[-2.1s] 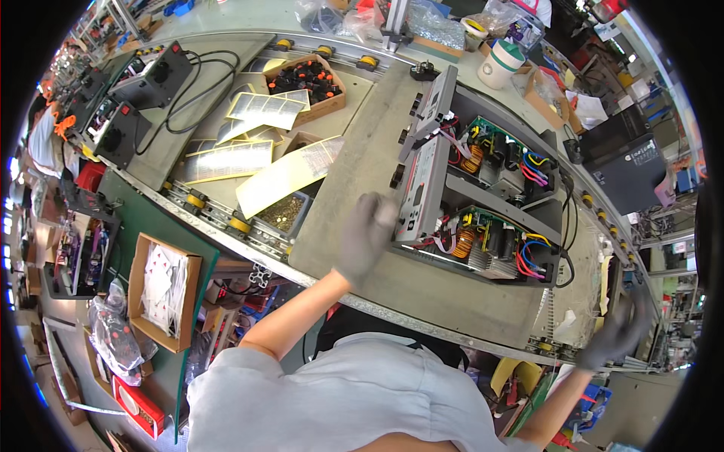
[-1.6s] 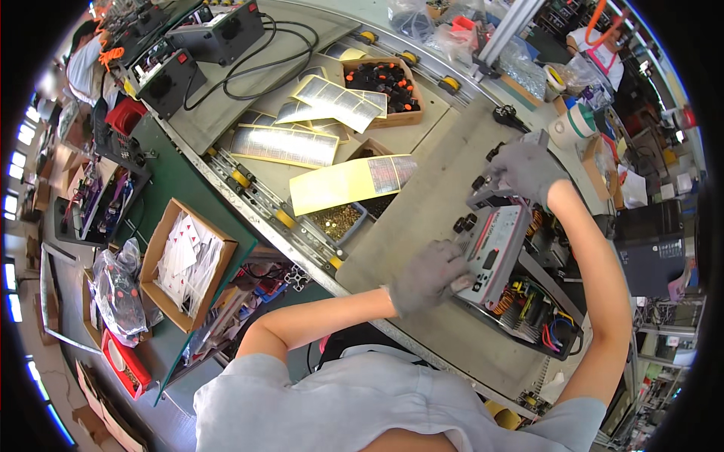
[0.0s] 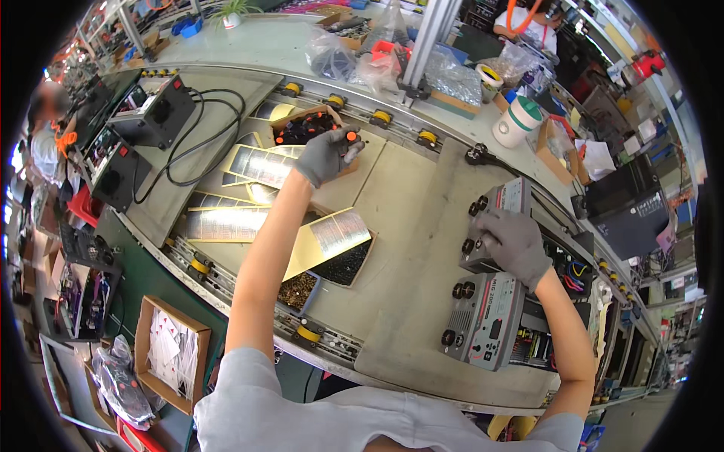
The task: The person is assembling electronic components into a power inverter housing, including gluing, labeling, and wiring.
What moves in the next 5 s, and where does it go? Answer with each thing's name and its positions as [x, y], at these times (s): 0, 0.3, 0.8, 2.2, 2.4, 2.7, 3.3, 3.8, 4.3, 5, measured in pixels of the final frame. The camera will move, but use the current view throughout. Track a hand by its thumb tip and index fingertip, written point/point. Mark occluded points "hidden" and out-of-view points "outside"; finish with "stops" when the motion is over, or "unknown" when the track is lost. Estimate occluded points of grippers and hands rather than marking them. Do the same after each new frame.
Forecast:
black knob with orange cap: [351, 137] [423, 185] [484, 229] [500, 236] [498, 240] [498, 251] stops
black knob with orange cap: hidden hidden hidden hidden hidden [436, 247] [444, 312] [446, 319] [468, 341] [447, 335]
left hand: [343, 129]/[355, 127] [416, 176]/[428, 175] [479, 228]/[483, 232] [484, 238]/[490, 237] [487, 239]/[488, 240] [439, 226]/[447, 223] [447, 306]/[451, 295] [446, 310]/[452, 296] [461, 341]/[469, 333] [434, 340]/[448, 330]
right hand: [488, 239]/[488, 232] [581, 238]/[580, 231] [602, 267]/[605, 259] [597, 262]/[598, 257] [597, 261]/[597, 258] [597, 257]/[596, 252] [594, 253]/[594, 248] [593, 251]/[593, 247] [595, 250]/[594, 246] [590, 245]/[590, 239]

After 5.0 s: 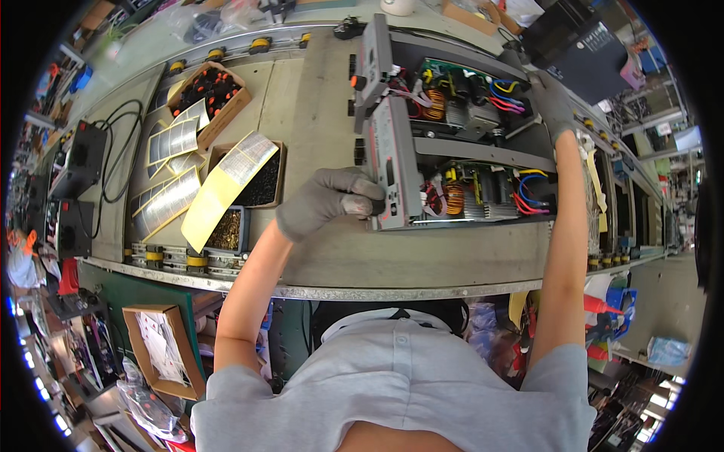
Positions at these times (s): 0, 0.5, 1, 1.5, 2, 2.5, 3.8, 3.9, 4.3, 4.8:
gray open inverter housing: [450, 90] [513, 110] [513, 110] [513, 110] [513, 110] [513, 110] [379, 70] [381, 72] [370, 81] [370, 83]
gray open inverter housing: [458, 172] [458, 172] [458, 172] [458, 172] [421, 172] [402, 172] [396, 169] stops
black knob with orange cap: [377, 207] hidden hidden hidden hidden hidden [290, 202] stops
red glue squeeze bottle: [596, 305] [596, 305] [596, 305] [596, 305] [622, 288] [603, 69] [462, 25] [445, 11] [349, 34] [336, 48]
left hand: [364, 218]/[379, 202] [282, 176]/[290, 139] [305, 116]/[294, 82] [252, 127]/[246, 100] [298, 140]/[285, 122] [338, 159]/[319, 131] [296, 107]/[285, 88] [310, 107]/[301, 85] [307, 109]/[295, 89] [311, 110]/[300, 91]
right hand: [530, 74]/[530, 71] [592, 130]/[592, 126] [586, 370]/[588, 369] [578, 305]/[589, 314] [615, 290]/[614, 282] [607, 68]/[619, 52] [455, 23]/outside [445, 5]/outside [336, 40]/[330, 14] [330, 56]/[316, 32]

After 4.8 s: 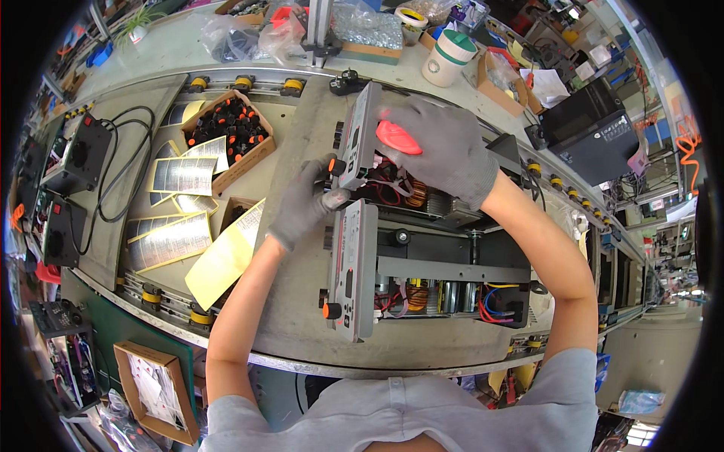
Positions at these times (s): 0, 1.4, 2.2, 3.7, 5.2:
gray open inverter housing: [419, 181] [432, 139] [424, 148] [429, 147] [420, 157]
red glue squeeze bottle: [396, 138] [435, 165] [400, 135] [452, 120] [474, 95]
left hand: [352, 197]/[335, 160] [358, 126]/[344, 124] [358, 123]/[346, 122] [360, 122]/[345, 123] [351, 154]/[338, 139]
right hand: [390, 148]/[382, 115] [428, 166]/[427, 142] [396, 140]/[398, 104] [454, 122]/[470, 88] [487, 84]/[500, 61]

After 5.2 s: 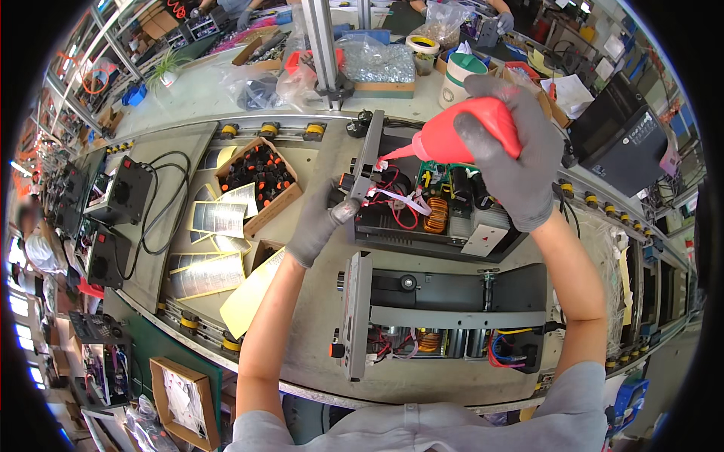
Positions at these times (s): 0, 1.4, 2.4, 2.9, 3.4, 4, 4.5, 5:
gray open inverter housing: [439, 194] [438, 181] [456, 213] stops
gray open inverter housing: [441, 319] [441, 319] [441, 319] [441, 319] [441, 319] [441, 319] [426, 314] [448, 318]
red glue squeeze bottle: [462, 132] [425, 177] [618, 367] [565, 349] [570, 360] [417, 355] [403, 343] [537, 439]
left hand: [359, 202]/[353, 185] [361, 167]/[359, 167] [507, 363]/[516, 339] [496, 352]/[511, 333] [482, 390]/[493, 380] [345, 370]/[331, 360] [355, 362]/[333, 316] [383, 375]/[358, 313]
right hand: [465, 120]/[478, 90] [416, 187]/[420, 155] [642, 387]/[662, 343] [571, 349]/[591, 325] [578, 361]/[609, 325] [407, 347]/[398, 334] [391, 339]/[385, 325] outside/[606, 433]

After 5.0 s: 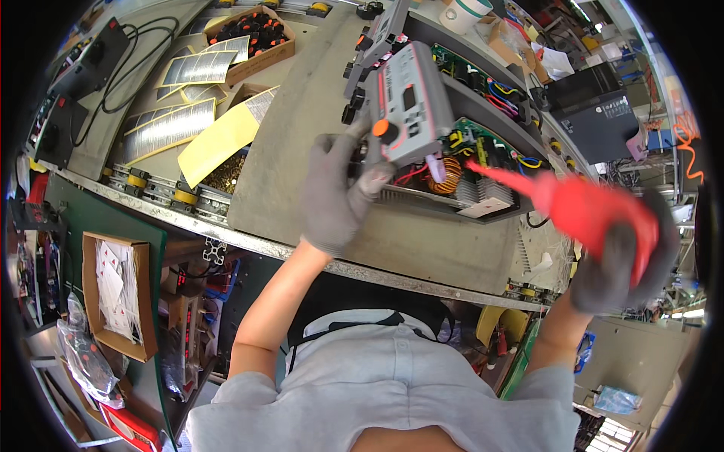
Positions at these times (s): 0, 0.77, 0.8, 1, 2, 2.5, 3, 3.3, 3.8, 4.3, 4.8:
gray open inverter housing: [447, 153] [461, 151] [462, 151] [464, 152] [453, 152] [453, 150] [452, 152] [451, 150] [442, 154] stops
red glue squeeze bottle: [588, 215] [482, 205] [481, 204] [481, 208] [452, 215] [493, 222] [519, 229] [514, 221] [517, 226] [483, 175] [489, 164]
left hand: [398, 173]/[363, 123] [412, 158]/[372, 116] [410, 156]/[370, 117] [410, 155]/[369, 118] [380, 154]/[352, 117] [377, 152]/[352, 118] [378, 154]/[354, 124] [378, 156]/[353, 124] [366, 168]/[344, 128] [359, 162]/[338, 128] [372, 161]/[332, 117]
right hand: [624, 222]/[644, 195] [471, 203]/[504, 191] [470, 204]/[504, 192] [465, 210]/[494, 195] [434, 220]/[477, 201] [479, 232]/[519, 216] [502, 247]/[539, 224] [486, 236]/[548, 218] [489, 244]/[537, 220] [459, 181]/[513, 159] [467, 173]/[514, 146]

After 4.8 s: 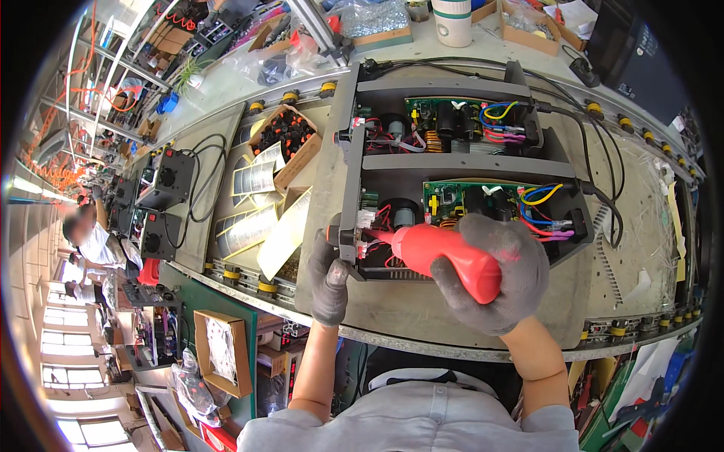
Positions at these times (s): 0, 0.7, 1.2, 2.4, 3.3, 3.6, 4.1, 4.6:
gray open inverter housing: [456, 217] [454, 227] [455, 222] [438, 221] stops
red glue squeeze bottle: [445, 257] [464, 288] [448, 288] [659, 388] [646, 384] stops
black power cables: [600, 158] [600, 158] [600, 158] [600, 158] [613, 183] [617, 104] [605, 34] [464, 23]
left hand: [343, 274]/[339, 218] [341, 273]/[352, 226] [346, 272]/[351, 221] [342, 213]/[307, 199] [607, 148]/[574, 131] [605, 86]/[604, 78] outside [240, 40]/[233, 52]
right hand: [432, 267]/[464, 227] [451, 316]/[497, 273] [433, 301]/[469, 268] [656, 385]/[667, 378] [618, 207]/[599, 204] [643, 85]/[632, 80] [668, 136]/[646, 134] [644, 130]/[631, 123]

